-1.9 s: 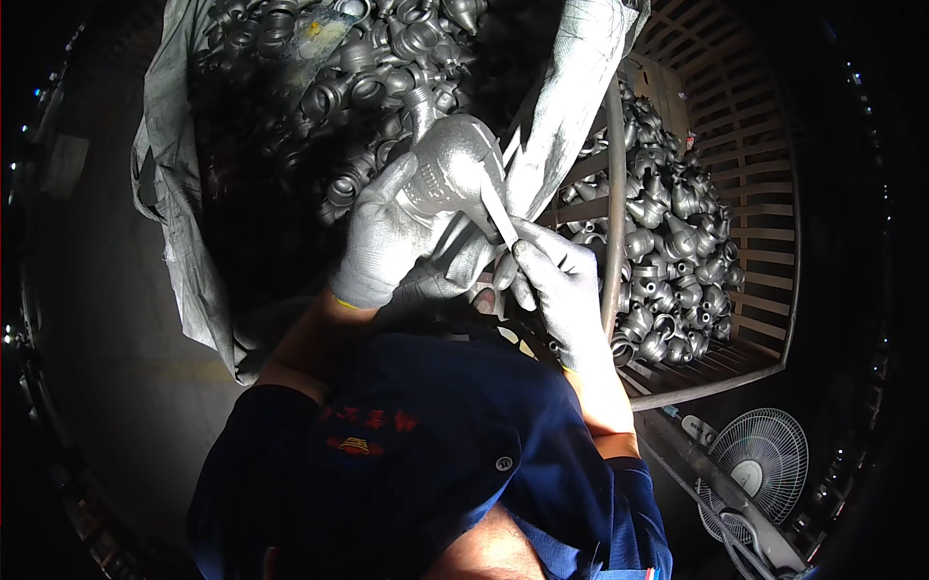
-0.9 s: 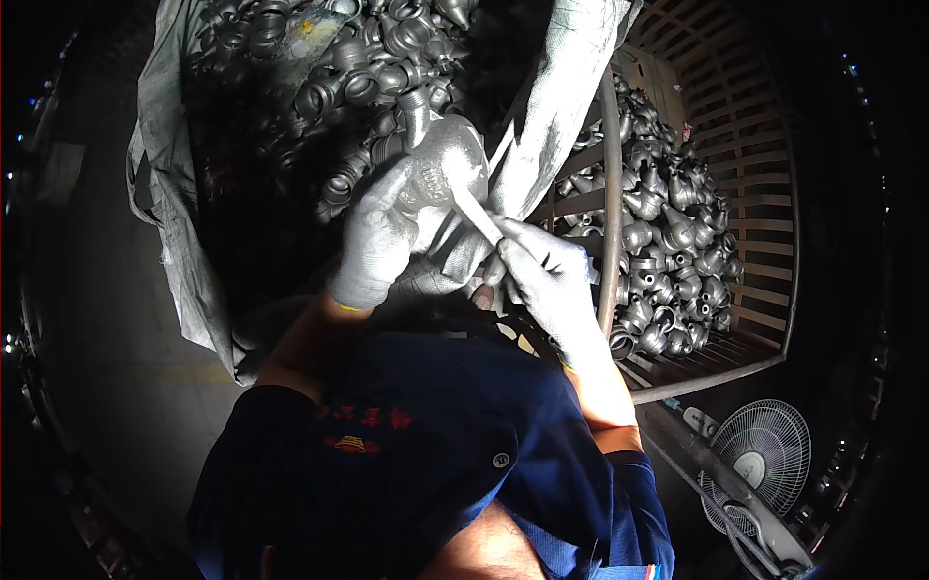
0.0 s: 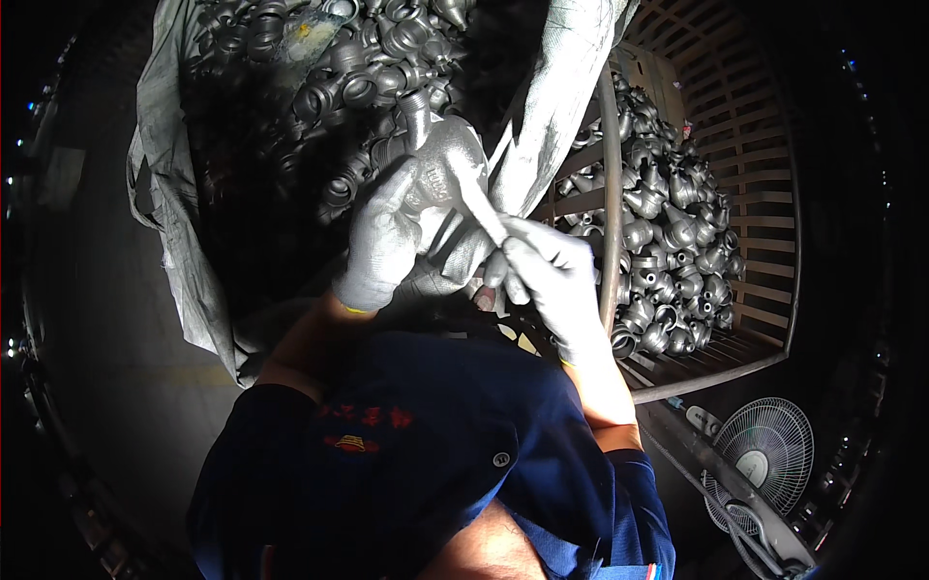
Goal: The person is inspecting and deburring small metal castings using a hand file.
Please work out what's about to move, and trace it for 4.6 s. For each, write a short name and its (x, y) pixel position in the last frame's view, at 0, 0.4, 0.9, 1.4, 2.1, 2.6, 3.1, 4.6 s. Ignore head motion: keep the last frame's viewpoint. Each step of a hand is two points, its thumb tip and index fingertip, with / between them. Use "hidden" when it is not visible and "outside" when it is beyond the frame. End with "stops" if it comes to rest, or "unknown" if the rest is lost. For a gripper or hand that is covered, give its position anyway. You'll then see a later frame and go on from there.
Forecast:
gray metal casting with two spouts: (446, 165) (463, 180) (467, 192) (465, 187) (458, 202) (458, 194) (457, 198) (528, 202)
flat metal hand file: (486, 216) (526, 139) (535, 161) (551, 170) (525, 190) (541, 206) (556, 212) (604, 236)
left hand: (400, 167)/(427, 153) (411, 185)/(443, 169) (412, 187)/(445, 181) (404, 175)/(441, 169) (414, 184)/(450, 180) (413, 174)/(450, 172) (411, 169)/(453, 170) (472, 155)/(484, 154)
right hand: (513, 240)/(496, 216) (478, 202)/(537, 131) (493, 205)/(517, 140) (507, 201)/(527, 148) (503, 209)/(511, 161) (520, 218)/(515, 177) (532, 217)/(529, 191) (580, 243)/(556, 255)

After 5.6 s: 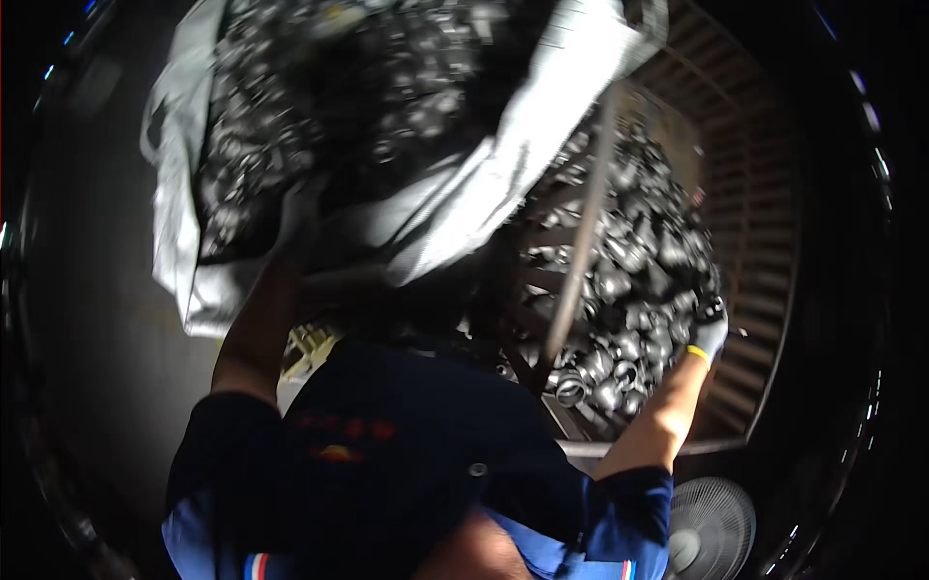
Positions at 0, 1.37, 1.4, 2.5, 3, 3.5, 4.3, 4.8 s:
gray metal casting with two spouts: hidden hidden hidden (380, 143) (405, 158) (404, 168) stops
flat metal hand file: (730, 329) hidden hidden (485, 174) (500, 205) (417, 236) (441, 146) (485, 197)
left hand: (324, 180)/(332, 171) (384, 232)/(386, 227) (385, 232)/(386, 228) (321, 143)/(342, 111) (380, 176)/(401, 165) (376, 136)/(426, 140) (351, 121)/(411, 126) (355, 135)/(418, 139)
right hand: (716, 300)/(713, 288) (608, 298)/(604, 289) (608, 297)/(603, 288) (440, 183)/(436, 175) (432, 219)/(455, 184) (394, 243)/(420, 196) (418, 195)/(460, 141) (452, 202)/(450, 187)

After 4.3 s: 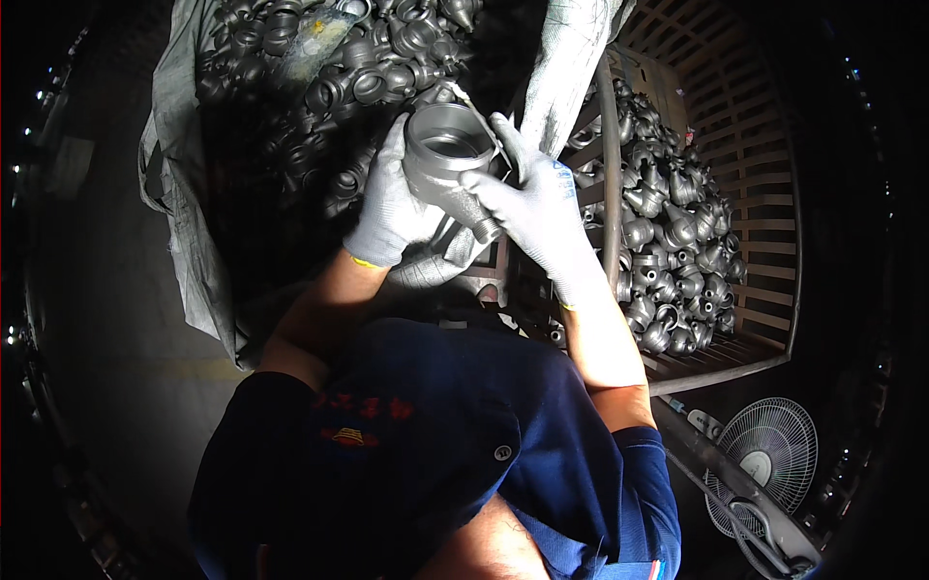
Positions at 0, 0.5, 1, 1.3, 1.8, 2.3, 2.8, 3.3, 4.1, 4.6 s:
gray metal casting with two spouts: (449, 159) (445, 161) (438, 149) (430, 149) (451, 146) (456, 143) (468, 157) (488, 171) (499, 174) (477, 177)
flat metal hand file: (486, 128) (536, 166) (531, 201) (528, 207) (550, 197) (560, 196) (563, 194) (573, 189) (554, 195) (573, 195)
left hand: (393, 118)/(455, 113) (390, 133)/(455, 126) (416, 134)/(457, 125) (385, 114)/(453, 106) (413, 110)/(461, 112) (449, 132)/(459, 108) (428, 131)/(437, 79) (437, 155)/(454, 87) (458, 158)/(483, 104) (429, 130)/(446, 105)
right hand: (477, 175)/(499, 120) (509, 176)/(501, 164) (497, 225)/(478, 208) (485, 233)/(473, 206) (504, 215)/(491, 186) (505, 213)/(502, 183) (513, 216)/(507, 184) (533, 209)/(533, 197) (538, 207)/(513, 228) (545, 207)/(520, 224)

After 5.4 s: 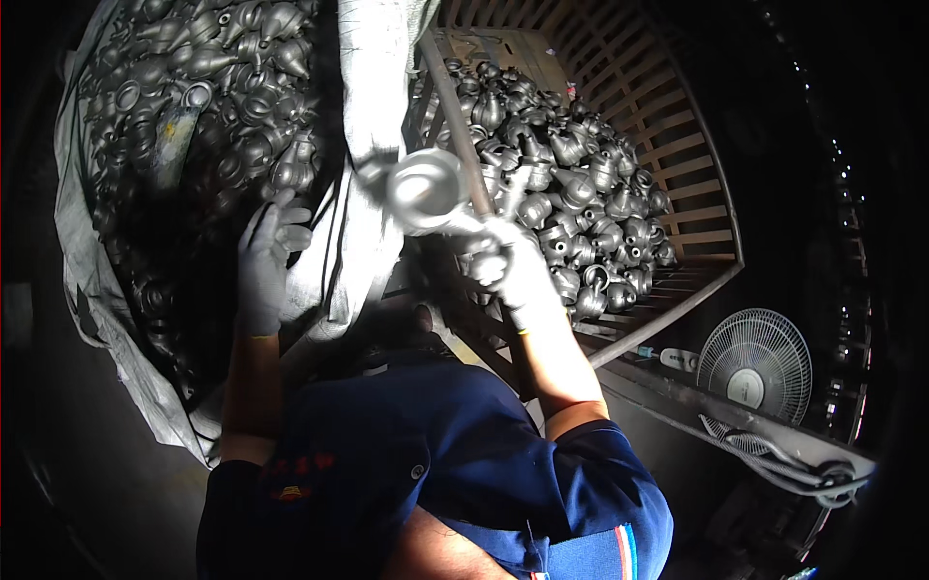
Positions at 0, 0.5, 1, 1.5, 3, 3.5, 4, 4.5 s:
gray metal casting with two spouts: (428, 191) (563, 156) hidden hidden hidden hidden hidden hidden
flat metal hand file: (512, 199) (525, 205) (535, 211) (533, 219) (313, 209) (338, 204) (349, 213) (343, 221)
left hand: (269, 209)/(290, 196) (227, 285)/(226, 275) (272, 249)/(272, 247) (261, 258)/(258, 256) (230, 241)/(226, 198) (203, 225)/(207, 183) (198, 230)/(197, 187) (192, 231)/(195, 201)
right hand: (489, 220)/(478, 227) (569, 145)/(561, 150) (535, 211)/(527, 203) (533, 215)/(536, 210) (326, 245)/(314, 263) (326, 236)/(317, 234) (321, 273)/(308, 239) (313, 276)/(298, 247)

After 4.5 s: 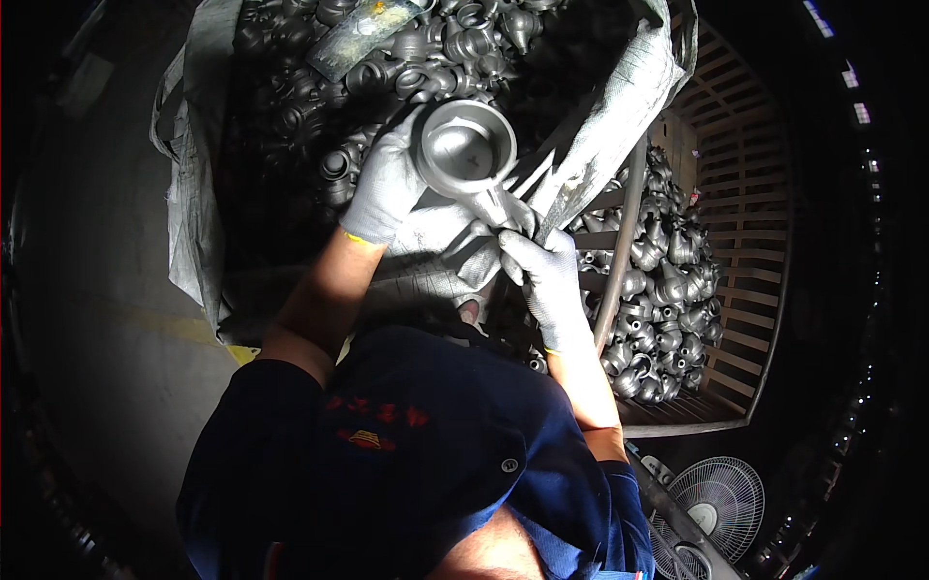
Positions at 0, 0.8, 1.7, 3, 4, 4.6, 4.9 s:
gray metal casting with two spouts: (466, 154) (469, 157) (513, 161) (509, 182) (483, 186) stops
flat metal hand file: (559, 210) (572, 216) (597, 200) (605, 200) (547, 225) stops
left hand: (417, 114)/(444, 92) (455, 132)/(493, 129) (469, 136)/(483, 106) (476, 201)/(496, 141) (483, 213)/(487, 166) (490, 214)/(483, 159) (496, 214)/(480, 153)
right hand: (505, 236)/(497, 201) (518, 229)/(517, 190) (565, 208)/(543, 189) (578, 207)/(558, 195) (558, 259)/(557, 222) (561, 260)/(554, 229) (556, 257)/(549, 228)

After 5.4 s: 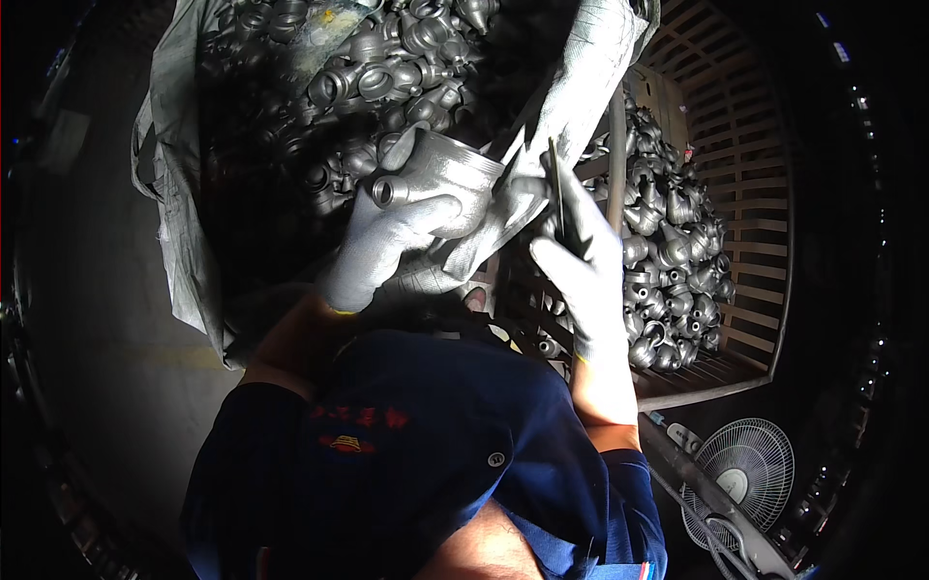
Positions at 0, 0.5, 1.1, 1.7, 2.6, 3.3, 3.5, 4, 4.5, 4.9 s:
gray metal casting with two spouts: (447, 184) (467, 197) (462, 194) (474, 195) (483, 172) (489, 173) (490, 174) (468, 180) (467, 181) (462, 200)
flat metal hand file: (557, 193) (535, 163) (556, 187) (537, 168) (590, 215) (589, 215) (593, 217) (559, 236) (550, 232) (534, 230)
left hand: (451, 206)/(444, 148) (478, 230)/(453, 142) (472, 224)/(462, 157) (490, 233)/(451, 130) (427, 150)/(456, 128) (426, 159)/(447, 110) (425, 161)/(452, 114) (424, 126)/(448, 97) (442, 124)/(458, 96) (457, 132)/(472, 110)
right hand: (526, 236)/(543, 162) (504, 210)/(500, 184) (499, 212)/(500, 170) (487, 205)/(517, 148) (550, 225)/(535, 203) (558, 220)/(541, 196) (558, 220)/(541, 197) (509, 250)/(507, 217) (511, 251)/(499, 228) (533, 261)/(530, 202)

